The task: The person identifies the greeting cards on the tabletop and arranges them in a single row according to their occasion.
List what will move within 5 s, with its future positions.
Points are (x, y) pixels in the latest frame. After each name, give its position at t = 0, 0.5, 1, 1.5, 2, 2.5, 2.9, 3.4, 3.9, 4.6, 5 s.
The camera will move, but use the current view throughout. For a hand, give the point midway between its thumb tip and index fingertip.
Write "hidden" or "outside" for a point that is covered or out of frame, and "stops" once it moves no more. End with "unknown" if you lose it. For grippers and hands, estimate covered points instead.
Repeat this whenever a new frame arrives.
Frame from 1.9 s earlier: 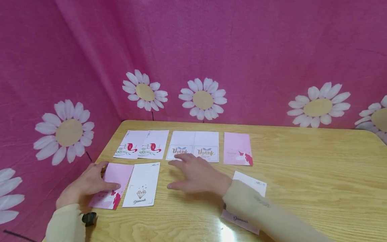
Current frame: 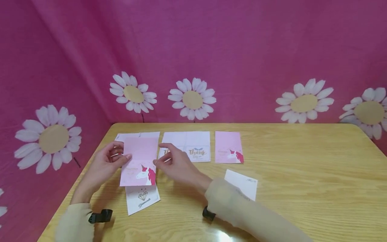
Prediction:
pink unicorn greeting card: (140, 161) (150, 160) (162, 157) (175, 153) (189, 150) (200, 149) (210, 147) (222, 145) (235, 144) (250, 141) (256, 141)
left hand: (135, 151) (145, 150) (154, 147) (165, 143) (179, 141) (188, 139) (198, 138) (210, 136) (223, 134) (236, 133) (235, 142)
right hand: (160, 152) (170, 150) (178, 146) (191, 140) (205, 138) (215, 137) (224, 137) (237, 134) (249, 132) (261, 129) (266, 130)

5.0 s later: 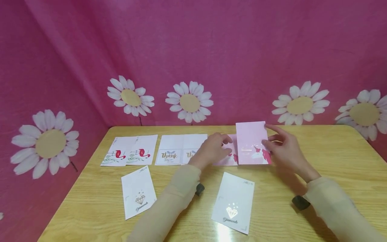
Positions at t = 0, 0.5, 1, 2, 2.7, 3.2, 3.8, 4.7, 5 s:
left hand: (232, 145) (236, 153) (237, 151) (239, 151) (239, 151) (239, 150) (232, 143) (207, 151) (197, 156)
right hand: (263, 132) (263, 135) (260, 138) (256, 143) (254, 147) (256, 147) (255, 142) (235, 153) (227, 156)

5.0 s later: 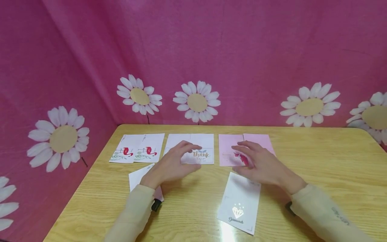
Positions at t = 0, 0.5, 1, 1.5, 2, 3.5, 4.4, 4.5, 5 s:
white diamond greeting card: (138, 179) (138, 179) (142, 188) (147, 187) (173, 191) (193, 188) (195, 189) (195, 188) (200, 172)
left hand: (204, 155) (178, 162) (148, 170) (149, 178) (173, 181) (185, 180) (191, 174) (191, 173) (189, 162)
right hand: (233, 156) (217, 161) (199, 167) (191, 172) (189, 177) (207, 179) (207, 178) (207, 177) (213, 157)

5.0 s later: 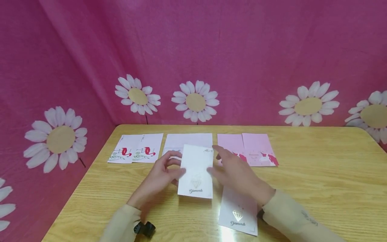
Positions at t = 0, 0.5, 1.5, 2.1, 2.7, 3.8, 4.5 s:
white diamond greeting card: (197, 171) (210, 161) (242, 154) (263, 153) (284, 154) (299, 149) (296, 149)
left hand: (188, 162) (198, 154) (226, 147) (245, 149) (266, 152) (282, 132) (280, 134)
right hand: (212, 156) (222, 152) (254, 145) (275, 146) (296, 148) (309, 145) (304, 154)

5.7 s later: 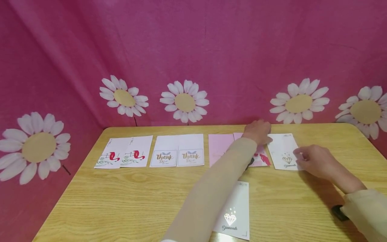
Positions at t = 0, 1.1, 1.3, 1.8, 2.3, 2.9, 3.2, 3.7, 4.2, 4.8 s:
white diamond greeting card: (284, 151) (285, 152) (285, 152) (281, 160) stops
left hand: (269, 137) (270, 137) (270, 137) (269, 135) (255, 135) (228, 158) (221, 175) (222, 185) stops
right hand: (293, 155) (293, 157) (293, 157) (294, 152) (285, 155) (265, 169) (254, 178) (242, 187) stops

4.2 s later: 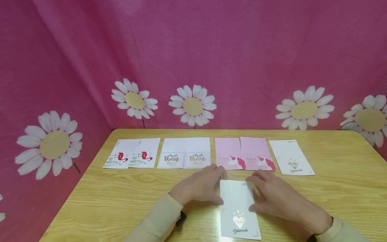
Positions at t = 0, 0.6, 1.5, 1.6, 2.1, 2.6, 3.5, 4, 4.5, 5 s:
white diamond greeting card: (239, 209) (241, 208) (242, 202) (243, 197) (256, 176) (272, 169) (301, 151) (310, 149) (318, 149) (324, 153)
left hand: (226, 188) (227, 189) (229, 182) (230, 178) (239, 163) (253, 157) (279, 142) (287, 139) (291, 148) (299, 159)
right hand: (247, 191) (248, 190) (251, 182) (253, 178) (264, 168) (282, 163) (312, 152) (322, 149) (329, 149) (334, 151)

